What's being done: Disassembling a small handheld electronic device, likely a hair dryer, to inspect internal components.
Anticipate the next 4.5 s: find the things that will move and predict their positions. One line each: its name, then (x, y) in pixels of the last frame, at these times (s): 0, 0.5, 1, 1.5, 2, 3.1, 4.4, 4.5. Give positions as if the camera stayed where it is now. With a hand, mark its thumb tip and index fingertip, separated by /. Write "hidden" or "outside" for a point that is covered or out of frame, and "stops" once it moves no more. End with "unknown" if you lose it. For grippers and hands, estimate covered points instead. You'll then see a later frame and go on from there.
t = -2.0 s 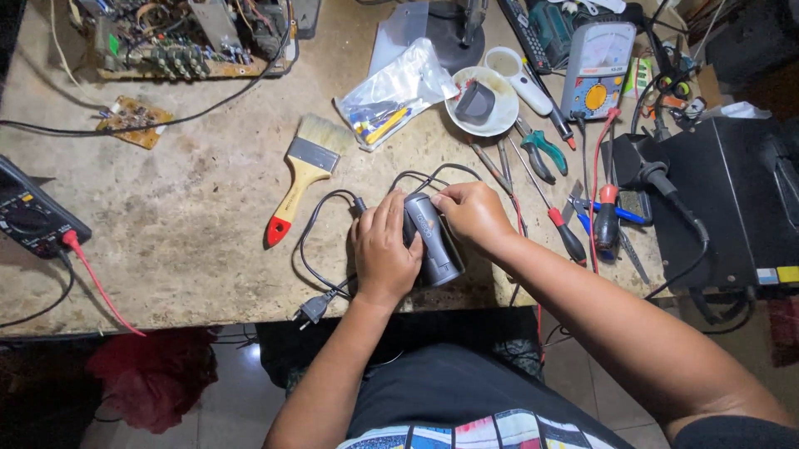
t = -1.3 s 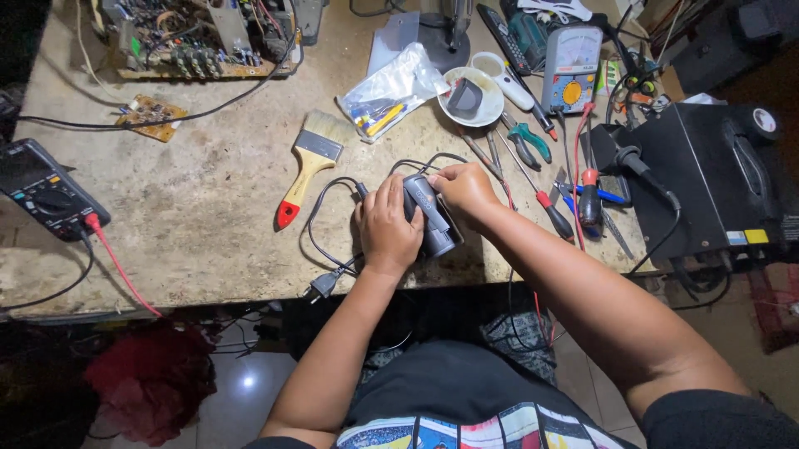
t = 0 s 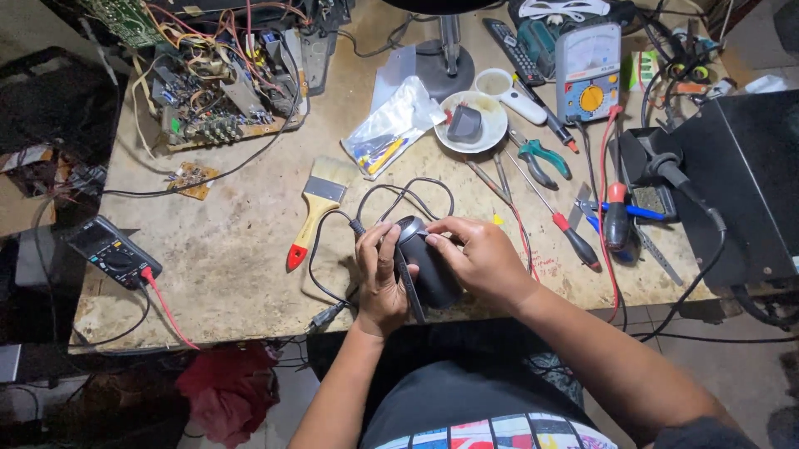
grey hair dryer: (424, 259) (411, 248) (418, 237) (420, 237) (416, 241) (415, 245) (442, 241) (440, 239)
left hand: (418, 270)/(399, 229) (417, 270)/(407, 241) (435, 243)/(412, 204) (435, 236)/(413, 202) (437, 235)/(414, 210) (436, 258)/(417, 213) (456, 246)/(428, 208) (453, 246)/(426, 208)
right hand: (434, 238)/(424, 233) (427, 241)/(425, 240) (430, 230)/(430, 231) (446, 231)/(438, 229) (439, 242)/(431, 238) (435, 240)/(431, 239) (457, 233)/(453, 229) (452, 230)/(448, 229)

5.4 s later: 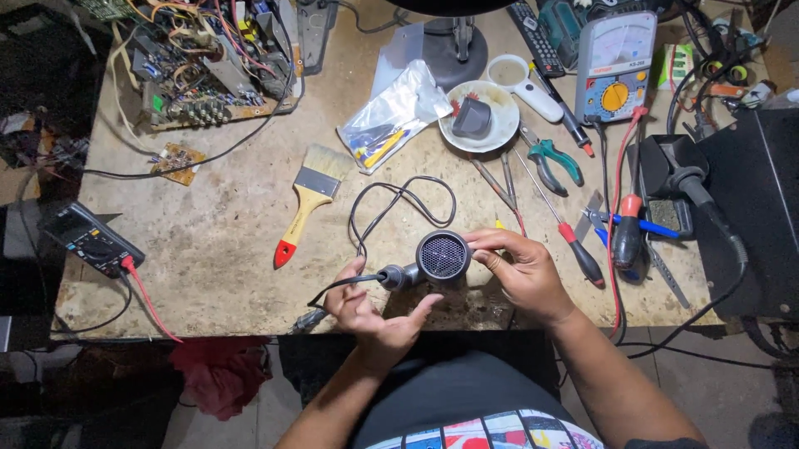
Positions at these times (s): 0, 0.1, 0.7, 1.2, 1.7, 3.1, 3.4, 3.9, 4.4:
grey hair dryer: (439, 261) (443, 264) (448, 259) (445, 238) (447, 237) (448, 241) (437, 247) (417, 248) (429, 243)
left hand: (437, 292)/(361, 291) (433, 291)/(389, 256) (437, 281)/(420, 255) (435, 255)/(413, 232) (436, 258)/(411, 234) (439, 265)/(417, 243) (428, 266)/(401, 241) (397, 267)/(386, 249) (447, 249)/(429, 223)
right hand: (470, 252)/(464, 248) (475, 254)/(470, 250) (482, 244)/(477, 242) (486, 209)/(479, 207) (486, 208)/(478, 207) (479, 219)/(471, 217) (470, 216)/(464, 215) (451, 224)/(449, 222) (440, 226)/(441, 221)

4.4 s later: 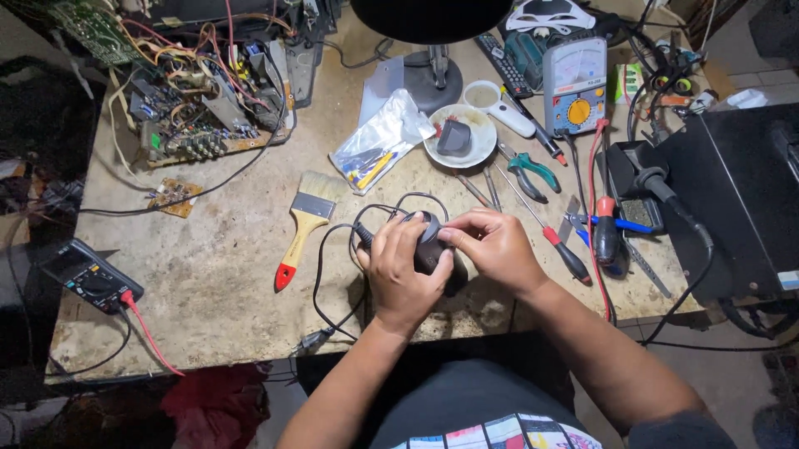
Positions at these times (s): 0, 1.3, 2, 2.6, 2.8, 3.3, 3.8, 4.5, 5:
grey hair dryer: (431, 247) (436, 251) (428, 262) (426, 232) (417, 224) (414, 211) (391, 221) (412, 225) (397, 234)
small metal pry blade: (439, 232) (424, 226) (404, 217) hidden hidden hidden hidden hidden hidden
left hand: (448, 252)/(430, 228) (428, 268)/(406, 216) (405, 280)/(396, 221) (418, 256)/(393, 215) (408, 250)/(379, 210) (413, 251)/(377, 202) (397, 244)/(357, 209) (433, 235)/(413, 194) (422, 232)/(392, 204)
right hand: (441, 231)/(441, 226) (446, 229)/(434, 232) (409, 224)/(422, 223) (441, 278)/(440, 282) (418, 261)/(415, 270) (408, 262)/(432, 246) (440, 278)/(443, 239) (442, 295)/(449, 265) (429, 298)/(439, 275)

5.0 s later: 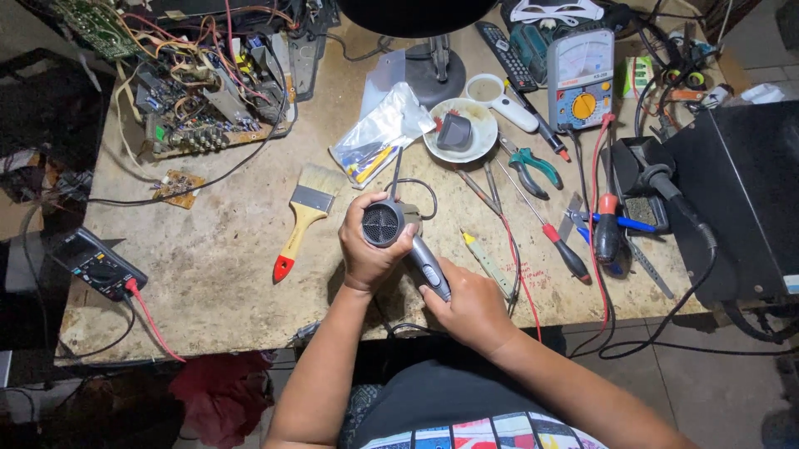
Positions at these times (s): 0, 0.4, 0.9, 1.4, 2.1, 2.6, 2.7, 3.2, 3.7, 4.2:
grey hair dryer: (391, 228) (385, 220) (386, 217) (394, 230) (396, 229) (399, 224) (403, 223) (416, 229) (417, 227) (423, 222)
small metal pry blade: hidden hidden hidden (401, 192) (423, 202) (421, 221) (422, 213) (437, 227) (439, 226) (444, 221)
left hand: (414, 226)/(385, 198) (393, 221)/(372, 182) (395, 210)/(377, 176) (399, 206)/(398, 186) (398, 212)/(402, 189) (412, 224)/(388, 194) (416, 227)/(388, 195) (450, 245)/(407, 194) (453, 240)/(409, 195) (459, 238)/(414, 191)
right hand: (421, 292)/(433, 270) (431, 228)/(429, 202) (393, 188)/(391, 183) (404, 197)/(399, 192) (432, 208)/(421, 197) (427, 228)/(419, 221) (428, 217)/(420, 211) (444, 223)/(442, 234) (437, 220)/(440, 221) (448, 214)/(445, 209)

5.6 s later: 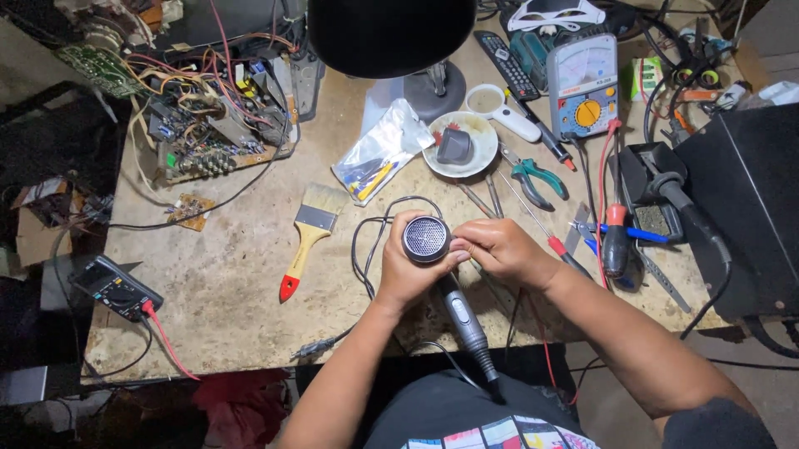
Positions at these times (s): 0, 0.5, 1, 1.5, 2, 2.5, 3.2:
grey hair dryer: (428, 246) (430, 247) (428, 248) (433, 255) (436, 241) (451, 232) (452, 236)
small metal pry blade: hidden hidden hidden (458, 258) (474, 249) hidden hidden
left hand: (459, 255)/(423, 214) (461, 258)/(426, 215) (459, 260)/(425, 216) (467, 270)/(428, 220) (463, 261)/(421, 209) (450, 249)/(425, 223) (443, 256)/(416, 254)
right hand: (455, 240)/(446, 242) (456, 242)/(449, 248) (451, 247)/(449, 251) (473, 252)/(459, 261) (483, 244)/(477, 235) (460, 274)/(475, 216) (455, 284)/(468, 229)

